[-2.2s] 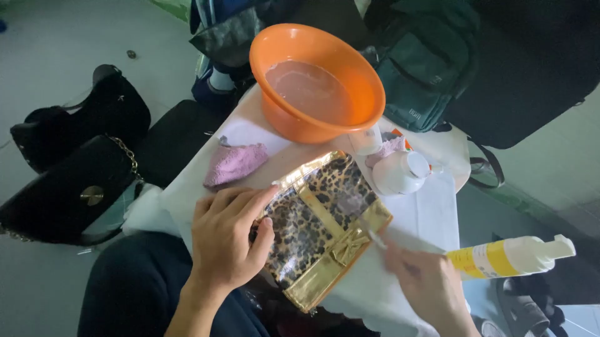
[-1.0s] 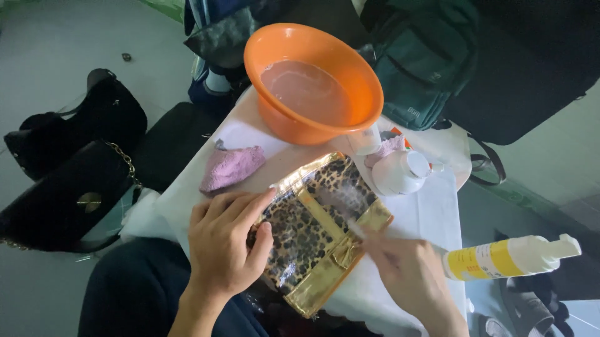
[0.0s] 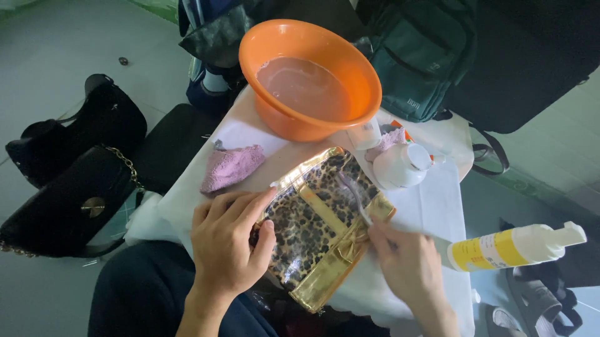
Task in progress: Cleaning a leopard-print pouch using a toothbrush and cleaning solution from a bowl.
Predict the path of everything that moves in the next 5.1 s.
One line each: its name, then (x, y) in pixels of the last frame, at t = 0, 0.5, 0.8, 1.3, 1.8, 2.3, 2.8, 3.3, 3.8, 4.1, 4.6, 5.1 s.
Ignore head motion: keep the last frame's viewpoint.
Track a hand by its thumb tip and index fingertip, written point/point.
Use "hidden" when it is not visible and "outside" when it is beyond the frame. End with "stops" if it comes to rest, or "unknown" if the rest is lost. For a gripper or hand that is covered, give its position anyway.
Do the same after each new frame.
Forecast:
purple and white toothbrush: (366, 217) (381, 245) (400, 233) (384, 238) (392, 227) (362, 262) (349, 268) (357, 282) (360, 285) (369, 277) (334, 286) (329, 281)
left hand: (268, 223)/(275, 189) (267, 223)/(276, 188) (266, 222)/(274, 189) (266, 225)/(275, 189) (266, 225)/(274, 190) (266, 224)/(274, 191) (267, 224)/(275, 190) (268, 224)/(277, 190) (274, 230)/(283, 194) stops
right hand: (376, 233)/(374, 224) (394, 272)/(390, 257) (412, 259)/(409, 247) (407, 257)/(400, 256) (410, 249)/(409, 240) (385, 282)/(382, 267) (368, 291)/(367, 285) (377, 302)/(389, 328) (382, 305)/(395, 329) (390, 304)/(389, 307) (355, 310)/(353, 308) (350, 299)/(354, 312)

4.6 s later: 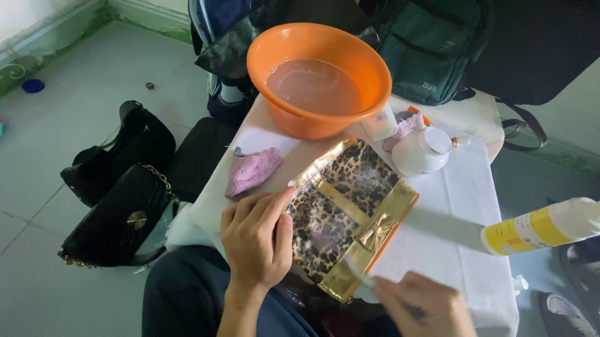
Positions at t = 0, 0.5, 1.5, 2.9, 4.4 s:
purple and white toothbrush: (358, 271) (353, 267) (366, 247) (387, 262) (387, 279)
right hand: (382, 293)/(380, 291) (374, 282)/(381, 295) (383, 271)/(379, 259) (407, 290)/(406, 278) (411, 311)/(407, 295)

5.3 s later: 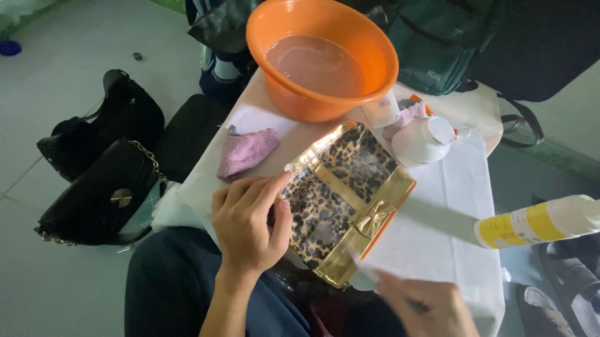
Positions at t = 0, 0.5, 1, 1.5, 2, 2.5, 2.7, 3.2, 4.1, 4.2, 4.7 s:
purple and white toothbrush: (364, 268) (376, 270) (366, 261) (354, 270) (363, 232) (358, 215) (345, 228) (351, 206) (358, 198) (348, 209) (363, 197)
left hand: (284, 200)/(290, 172) (285, 200)/(291, 172) (280, 200)/(289, 170) (279, 198)/(286, 170) (275, 191)/(284, 168) (273, 190)/(281, 168) stops
right hand: (386, 295)/(383, 287) (400, 284)/(406, 323) (391, 287)/(403, 311) (383, 294)/(368, 274) (386, 262)/(380, 252) (381, 237)/(379, 226) (367, 245)/(364, 245) (370, 222)/(371, 229) (376, 218)/(378, 224) (370, 232)/(368, 229) (380, 221)/(381, 212)

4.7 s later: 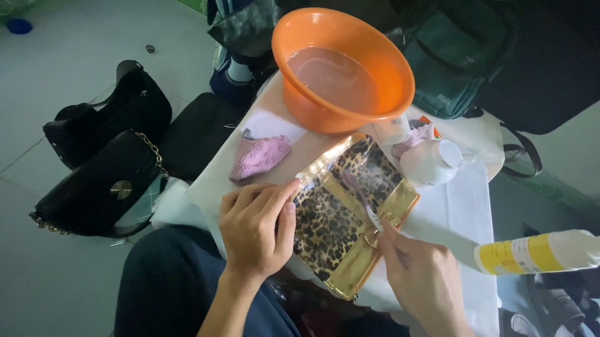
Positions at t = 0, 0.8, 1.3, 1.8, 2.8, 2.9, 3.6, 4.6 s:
purple and white toothbrush: (372, 216) (374, 244) (398, 265) (360, 226) (376, 256) (368, 240) (367, 275) (381, 289)
right hand: (387, 242)/(389, 233) (399, 278)/(393, 251) (428, 296)/(419, 278) (383, 256)/(374, 236) (396, 287)/(390, 271) (384, 271)/(377, 253) (393, 309)/(386, 293) (414, 326)/(403, 305)

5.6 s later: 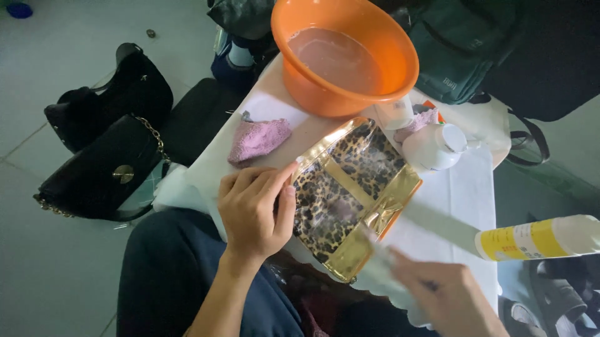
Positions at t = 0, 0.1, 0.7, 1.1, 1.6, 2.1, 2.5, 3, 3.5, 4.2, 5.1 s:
purple and white toothbrush: (375, 243) (371, 272) (379, 243) (374, 267) (402, 230) (401, 241) (401, 256) (398, 254) (391, 244) (373, 273) (406, 249)
right hand: (405, 281)/(398, 279) (403, 303)/(388, 283) (411, 277)/(401, 267) (408, 293)/(393, 280) (425, 258)/(418, 241) (426, 268)/(420, 256) (428, 281)/(423, 269) (427, 285)/(422, 276) (418, 276)/(409, 264) (404, 304)/(393, 292) (433, 277)/(425, 264)

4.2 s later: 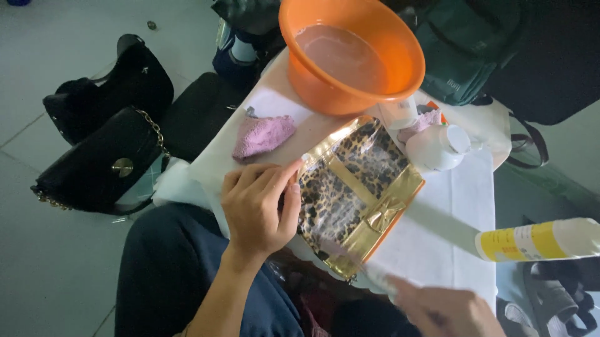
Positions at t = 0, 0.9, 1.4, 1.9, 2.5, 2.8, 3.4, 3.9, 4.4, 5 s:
purple and white toothbrush: (375, 273) (408, 250) (369, 264) (378, 230) (364, 249) (347, 231) (336, 228) (316, 253) (339, 255) (350, 241)
right hand: (406, 305)/(395, 293) (435, 278)/(427, 265) (400, 292)/(384, 269) (400, 262)/(394, 249) (396, 277)/(382, 272) (374, 257)/(364, 254) (363, 270)/(346, 250) (320, 292)/(329, 270) (352, 293)/(354, 276) (360, 281)/(357, 260)

